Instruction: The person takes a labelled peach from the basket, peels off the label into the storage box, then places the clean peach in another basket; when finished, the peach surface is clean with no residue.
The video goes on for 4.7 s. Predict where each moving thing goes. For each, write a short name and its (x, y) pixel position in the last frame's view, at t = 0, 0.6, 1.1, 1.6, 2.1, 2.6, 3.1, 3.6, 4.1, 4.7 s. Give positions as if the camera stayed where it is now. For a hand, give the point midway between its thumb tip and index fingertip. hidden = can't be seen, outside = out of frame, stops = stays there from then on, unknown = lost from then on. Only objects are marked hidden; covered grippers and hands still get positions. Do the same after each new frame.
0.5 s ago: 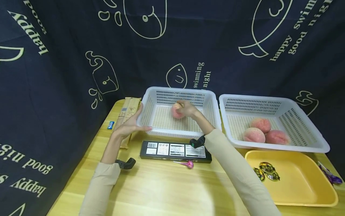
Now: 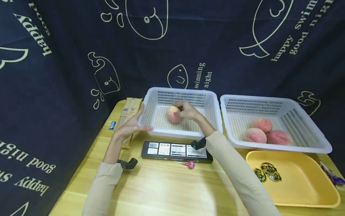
pink and yellow peach: (174, 115) (170, 117) (171, 116) (204, 126) (221, 178) stops
black and yellow fruit label: (180, 109) (175, 113) (174, 110) (214, 120) (230, 175) (229, 177) (230, 174) (235, 176) (286, 173) (281, 185)
left hand: (150, 115) (150, 115) (150, 115) (150, 115) (150, 115) (163, 117) (226, 173) (226, 176) stops
right hand: (176, 110) (170, 114) (170, 111) (206, 121) (221, 172) (224, 172) (229, 174) (236, 175) (286, 170) (281, 183)

